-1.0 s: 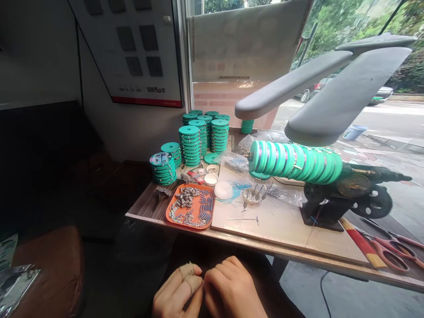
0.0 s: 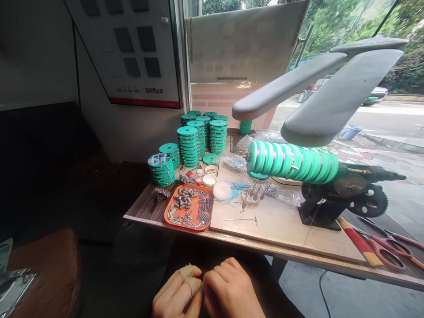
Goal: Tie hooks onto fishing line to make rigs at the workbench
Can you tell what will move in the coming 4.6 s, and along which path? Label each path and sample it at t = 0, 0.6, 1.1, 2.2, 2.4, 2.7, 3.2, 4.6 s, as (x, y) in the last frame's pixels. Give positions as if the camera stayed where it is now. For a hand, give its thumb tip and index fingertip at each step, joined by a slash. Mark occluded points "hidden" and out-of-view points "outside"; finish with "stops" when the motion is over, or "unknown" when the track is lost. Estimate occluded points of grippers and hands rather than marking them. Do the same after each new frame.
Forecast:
thin fishing line with blue sleeve: hidden hidden hidden (209, 274) (209, 274) (209, 274) (210, 272) (214, 262)
left hand: (194, 283)/(202, 284) (203, 273)/(210, 276) (204, 273)/(211, 276) (202, 275)/(207, 277) (202, 275)/(207, 277) (202, 275)/(208, 277) (203, 271)/(210, 276) (213, 264)/(211, 253)
right hand: (217, 278)/(213, 291) (221, 269)/(221, 280) (221, 270)/(218, 277) (221, 270)/(217, 275) (220, 270)/(217, 275) (218, 270)/(217, 274) (220, 270)/(217, 269) (228, 257)/(224, 262)

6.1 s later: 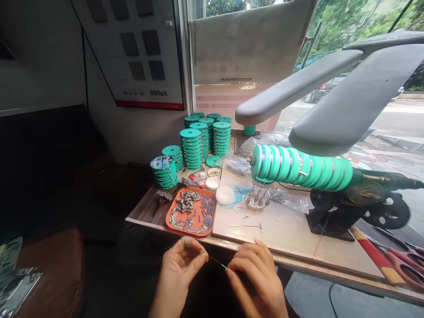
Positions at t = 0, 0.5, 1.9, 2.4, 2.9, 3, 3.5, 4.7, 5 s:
thin fishing line with blue sleeve: (223, 266) (219, 271) (238, 239) (238, 238) (251, 235) (254, 235) (258, 235) (247, 248) (236, 245)
small metal hook: (207, 254) (210, 265) hidden hidden hidden hidden hidden (242, 251) (235, 243)
left hand: (208, 249)/(200, 249) (210, 265)/(196, 254) (223, 269)/(231, 242) (223, 264)/(230, 235) (215, 262)/(231, 235) (215, 260)/(231, 234) (215, 257)/(232, 233) (243, 256)/(238, 252) (234, 244)/(232, 242)
right hand: (237, 266)/(231, 272) (232, 271)/(227, 275) (245, 231)/(246, 241) (243, 229)/(246, 239) (269, 231)/(272, 234) (274, 234)/(277, 237) (283, 237)/(287, 240) (257, 245)/(254, 252) (239, 246)/(238, 255)

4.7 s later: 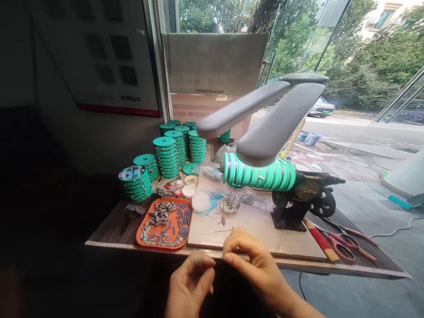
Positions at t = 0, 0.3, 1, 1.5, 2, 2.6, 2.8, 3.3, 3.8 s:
thin fishing line with blue sleeve: (219, 259) (209, 257) (212, 254) (211, 257) (214, 254) (216, 253) (210, 256) (207, 257) (208, 259)
small metal hook: (214, 262) (208, 256) (210, 254) (210, 256) (212, 257) (210, 256) (209, 257) (206, 259) (207, 261)
gray oval lead sinker: (224, 221) (223, 223) (223, 222) (221, 223) (221, 222) (214, 218) (222, 221) (218, 221) (217, 220)
left hand: (214, 268)/(211, 264) (206, 257)/(205, 255) (211, 255)/(211, 262) (213, 255)/(203, 241) (215, 256)/(216, 268) (212, 259)/(215, 265) (213, 262)/(213, 272) (212, 264)/(213, 272) (214, 267)/(213, 281)
right hand: (227, 254)/(226, 261) (211, 258)/(211, 268) (218, 254)/(216, 261) (214, 259)/(212, 263) (218, 255)/(216, 260) (222, 252)/(219, 253) (212, 260)/(209, 260) (209, 259)/(212, 265) (209, 264)/(212, 267)

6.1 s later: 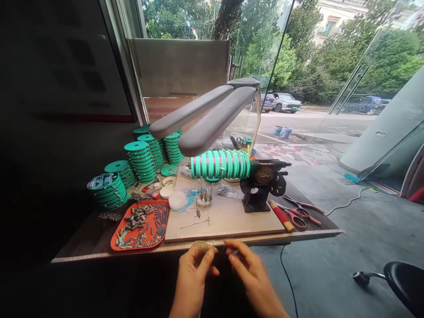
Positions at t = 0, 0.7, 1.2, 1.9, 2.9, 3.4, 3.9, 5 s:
thin fishing line with blue sleeve: (219, 246) (221, 246) (224, 248) (213, 238) (228, 242) (234, 249) (212, 234) (232, 250)
small metal hook: (214, 248) (221, 246) (223, 251) (218, 243) (225, 249) (232, 251) hidden (231, 253)
gray oval lead sinker: (198, 212) (212, 213) (214, 210) (215, 212) (212, 214) (216, 213) (215, 213) (210, 214)
left hand: (218, 249)/(218, 251) (222, 246)/(225, 249) (227, 250)/(226, 254) (221, 239)/(217, 249) (230, 246)/(226, 252) (234, 250)/(229, 257) (221, 239)/(220, 252) (233, 251)/(229, 252)
right hand: (228, 258)/(224, 247) (231, 251)/(223, 242) (231, 251)/(222, 242) (218, 238)/(220, 236) (227, 259)/(225, 255) (245, 266)/(243, 272) (216, 239)/(219, 237) (240, 268)/(236, 267)

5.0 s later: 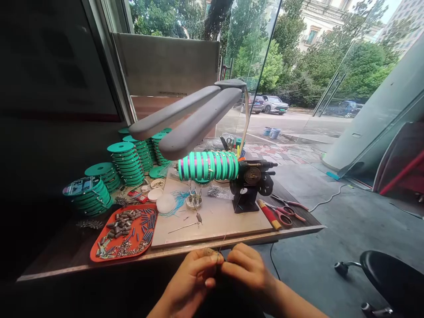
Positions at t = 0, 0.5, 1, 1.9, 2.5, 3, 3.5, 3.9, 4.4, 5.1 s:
thin fishing line with blue sleeve: (221, 254) (222, 252) (193, 243) (202, 257) (202, 252) (191, 247) (202, 253) (206, 253) (190, 243) (206, 254)
small metal hook: (219, 257) (221, 256) (214, 255) (202, 251) (202, 249) (202, 251) (202, 253) (205, 254) (200, 249) (205, 256)
gray oval lead sinker: (199, 217) (201, 218) (190, 214) (190, 216) (189, 215) (189, 213) (191, 216) (195, 216) stops
left hand: (221, 256)/(217, 256) (224, 258)/(221, 260) (199, 255)/(205, 247) (205, 251)/(204, 256) (203, 250)/(197, 250) (194, 251)/(201, 250) (205, 252)/(199, 253) (206, 252)/(204, 256) (197, 256)/(203, 251) (207, 254)/(204, 258)
right hand: (228, 273)/(224, 272) (225, 264)/(222, 267) (194, 244)/(193, 246) (200, 279)/(203, 283) (205, 268)/(201, 260) (185, 256)/(190, 260) (206, 268)/(203, 264) (203, 282)/(206, 286) (178, 232)/(180, 236) (203, 282)/(207, 285)

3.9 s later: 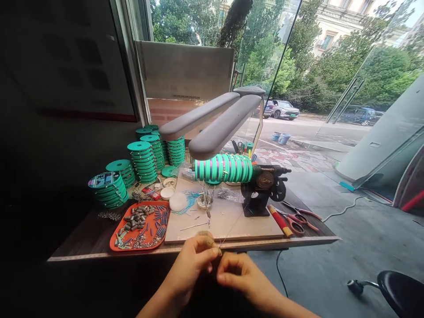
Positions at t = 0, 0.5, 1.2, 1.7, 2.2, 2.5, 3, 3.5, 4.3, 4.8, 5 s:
thin fishing line with blue sleeve: (220, 251) (205, 239) (220, 251) (204, 238) (218, 248) (218, 262) (204, 236) (221, 250) (211, 245) (221, 247) (222, 254)
small metal hook: (219, 251) (214, 246) (219, 253) (213, 245) (218, 248) (217, 251) (213, 244) (219, 251) (216, 249) (217, 248) (221, 253)
left hand: (220, 249)/(218, 252) (211, 252)/(217, 249) (221, 251)/(219, 255) (211, 251)/(218, 247) (217, 249)/(213, 250) (216, 251)/(217, 258) (210, 253)/(220, 246) (220, 252)/(216, 250) (210, 252)/(217, 246) (220, 252)/(217, 250) (220, 252)/(215, 253)
right hand: (217, 277)/(218, 282) (194, 228)/(195, 231) (217, 278)/(219, 282) (195, 230)/(196, 233) (221, 264)/(217, 263) (217, 289)/(219, 293) (195, 233)/(197, 234) (226, 273)/(219, 268) (207, 242)/(209, 243) (221, 238)/(218, 239) (227, 275)/(221, 270)

